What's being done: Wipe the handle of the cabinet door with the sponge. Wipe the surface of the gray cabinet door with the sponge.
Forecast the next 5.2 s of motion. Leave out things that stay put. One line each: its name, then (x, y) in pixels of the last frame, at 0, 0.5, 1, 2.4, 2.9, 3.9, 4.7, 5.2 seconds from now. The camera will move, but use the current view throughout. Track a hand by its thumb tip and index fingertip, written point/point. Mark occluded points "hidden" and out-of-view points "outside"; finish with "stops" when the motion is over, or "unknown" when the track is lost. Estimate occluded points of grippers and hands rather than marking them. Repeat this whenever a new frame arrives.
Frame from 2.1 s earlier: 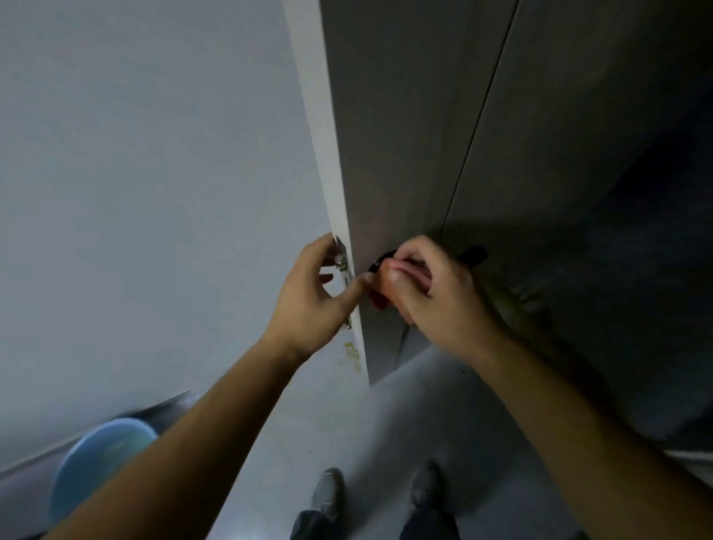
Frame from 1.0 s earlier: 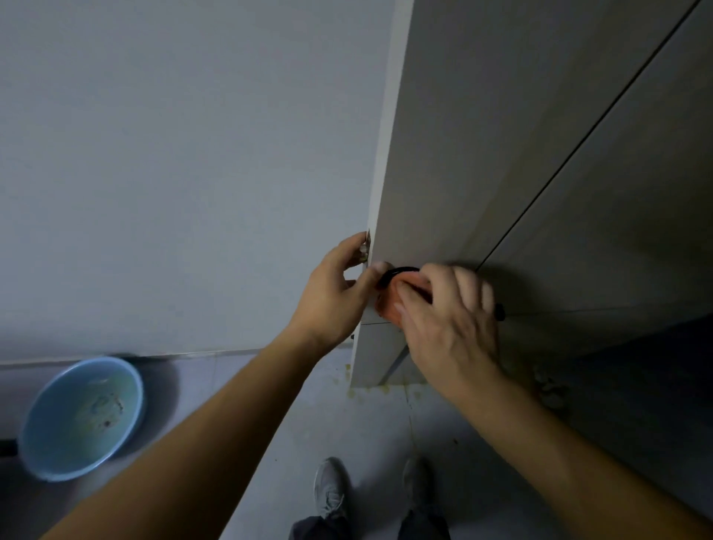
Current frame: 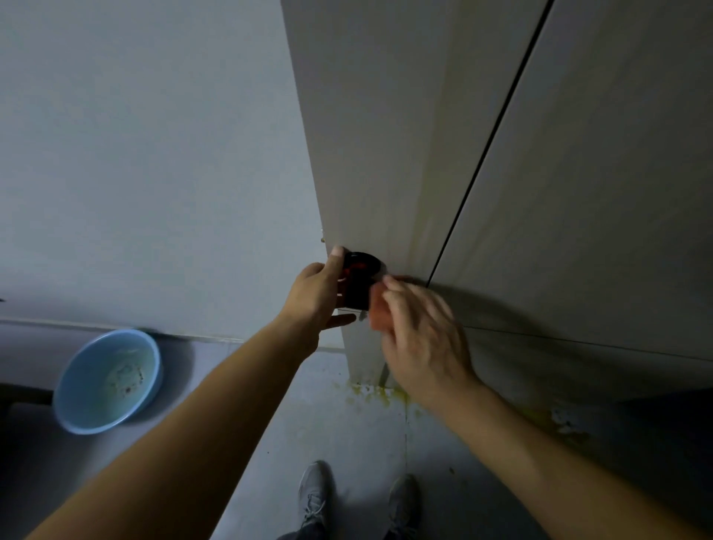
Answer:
pink-orange sponge: (382, 305) (401, 308) (423, 338) hidden hidden hidden hidden hidden
left hand: (337, 244)/(348, 270) (355, 270)/(357, 286) (360, 278)/(357, 288) unknown
right hand: (387, 329)/(391, 283) (411, 332)/(406, 291) (441, 332)/(428, 315) unknown

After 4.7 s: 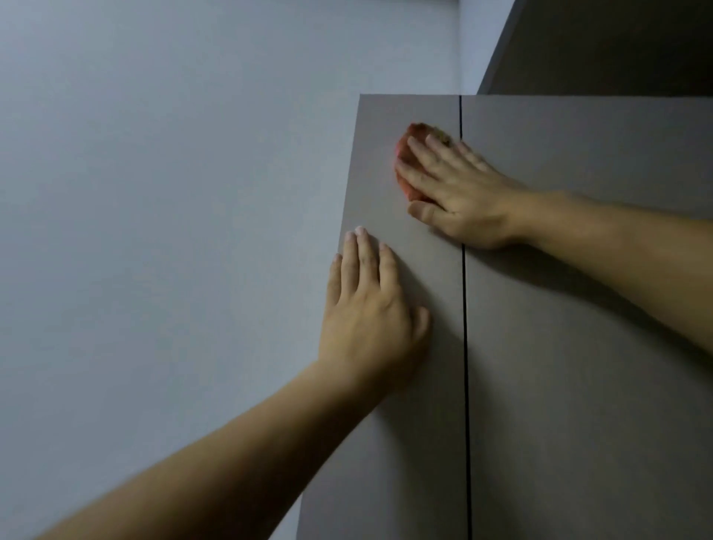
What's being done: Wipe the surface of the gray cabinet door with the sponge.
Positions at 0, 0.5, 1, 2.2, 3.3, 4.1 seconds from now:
pink-orange sponge: (413, 159) (421, 158) (479, 141) (600, 129) (657, 145) outside
left hand: (421, 293)/(382, 227) (453, 275)/(411, 222) (471, 263)/(433, 216) (550, 275)/(527, 218) (655, 280)/(609, 223) outside
right hand: (404, 204)/(396, 153) (413, 197)/(412, 137) (478, 175)/(466, 130) (590, 154)/(583, 114) (638, 186)/(628, 132) (704, 175)/(701, 122)

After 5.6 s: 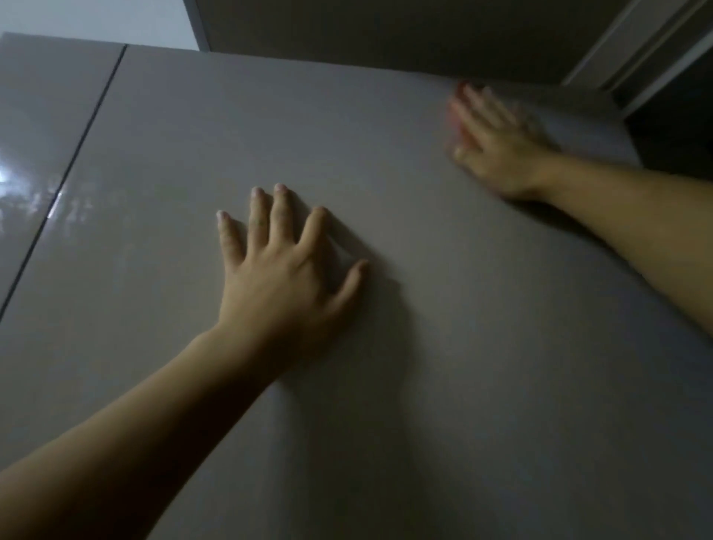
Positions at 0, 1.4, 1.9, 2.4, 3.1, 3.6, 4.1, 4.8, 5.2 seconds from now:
pink-orange sponge: (466, 114) (609, 189) (568, 285) (464, 298) (435, 162) (334, 187) (201, 223) (58, 227) outside
left hand: (368, 261)/(320, 201) (553, 346)/(497, 273) (533, 347)/(493, 275) (437, 365)/(410, 293) (306, 355)/(296, 285) (166, 363)/(157, 289) (44, 398)/(34, 320) outside outside
right hand: (447, 145)/(455, 95) (606, 241)/(572, 175) (587, 374)/(543, 285) (493, 400)/(446, 311) (406, 213)/(413, 155) (316, 254)/(321, 187) (190, 315)/(192, 235) (52, 293)/(47, 207) outside

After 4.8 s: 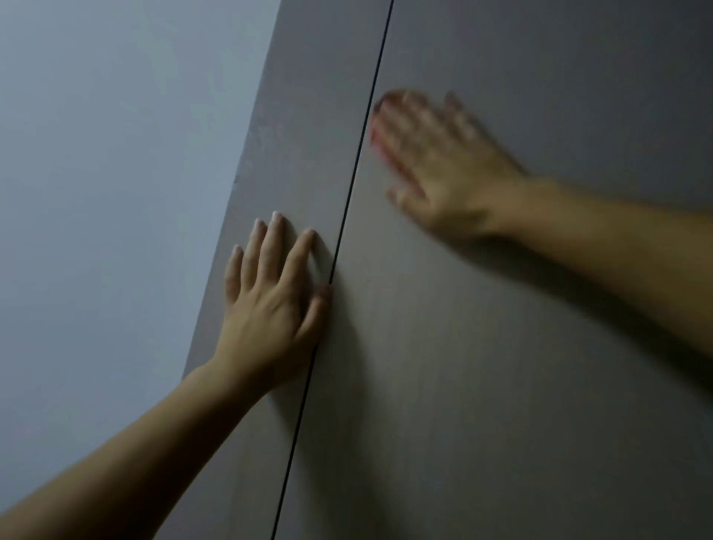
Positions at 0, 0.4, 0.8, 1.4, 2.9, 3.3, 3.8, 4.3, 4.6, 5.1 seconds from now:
pink-orange sponge: (393, 127) (301, 147) (252, 226) (324, 160) (252, 141) (361, 165) (438, 214) (467, 330) (623, 201) (659, 297)
left hand: (324, 284)/(309, 228) (307, 310)/(291, 249) (292, 363)/(265, 303) (283, 393)/(258, 331) (261, 418)/(230, 356) (270, 411)/(236, 351) (343, 424)/(318, 353) (424, 444)/(397, 362) (427, 440)/(398, 361) (497, 459)/(470, 374)
right hand: (385, 183)/(380, 109) (301, 189)/(287, 127) (263, 278)/(230, 230) (322, 213)/(312, 154) (238, 184)/(238, 130) (344, 223)/(353, 158) (428, 290)/(424, 219) (485, 423)/(457, 340) (586, 271)/(591, 197) (638, 384)/(641, 297)

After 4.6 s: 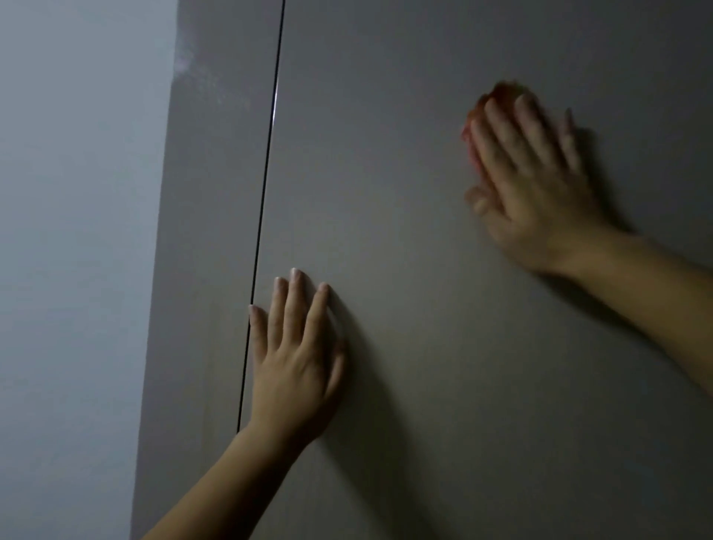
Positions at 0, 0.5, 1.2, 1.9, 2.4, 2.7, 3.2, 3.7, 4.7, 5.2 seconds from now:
pink-orange sponge: (495, 122) (525, 206) (649, 185) (655, 326) (705, 391) outside outside (634, 501) (575, 343) (464, 375)
left hand: (344, 342)/(321, 285) (399, 350)/(379, 289) (486, 359)/(467, 300) (570, 396)/(553, 327) (643, 497)/(631, 415) (643, 527)/(626, 439) outside/(620, 483) outside/(545, 467) (439, 481)/(397, 408) (368, 446)/(322, 382)
right hand: (466, 190)/(475, 122) (509, 281)/(513, 208) (631, 255)/(636, 185) (660, 412)/(643, 336) outside/(693, 401) outside outside outside/(628, 510) (543, 417)/(555, 342) (460, 454)/(449, 382)

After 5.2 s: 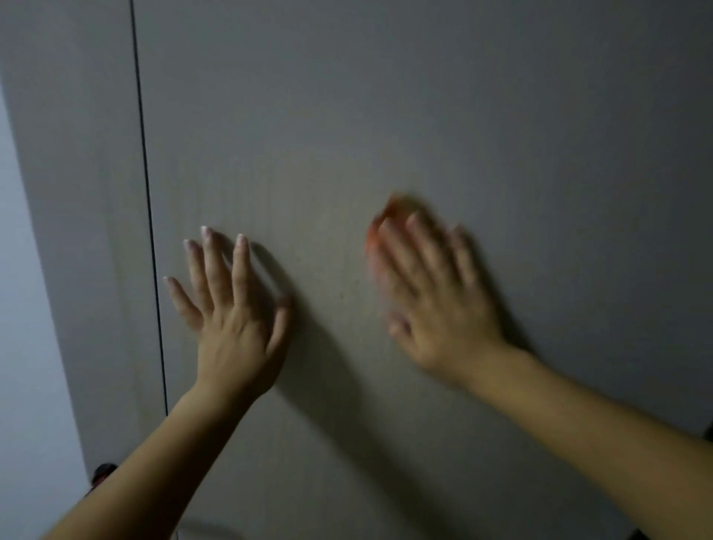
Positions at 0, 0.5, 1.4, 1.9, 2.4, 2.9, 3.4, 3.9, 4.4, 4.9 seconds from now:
pink-orange sponge: (396, 228) (315, 265) (194, 241) (131, 216) (51, 185) (112, 233) (78, 263) (223, 280) (294, 361) (376, 352)
left hand: (293, 300)/(242, 239) (228, 294)/(187, 235) (170, 312)/(127, 258) (142, 330)/(102, 279) (146, 361)/(103, 315) (147, 379)/(95, 338) (166, 380)/(103, 347) (182, 381)/(123, 344) (239, 406)/(204, 348) (310, 418)/(282, 355)
right hand: (386, 306)/(378, 234) (323, 332)/(296, 271) (213, 308)/(177, 253) (155, 278)/(115, 223) (73, 248)/(33, 189) (138, 292)/(99, 242) (107, 324)/(62, 279) (236, 342)/(201, 292) (302, 415)/(270, 369) (383, 404)/(357, 360)

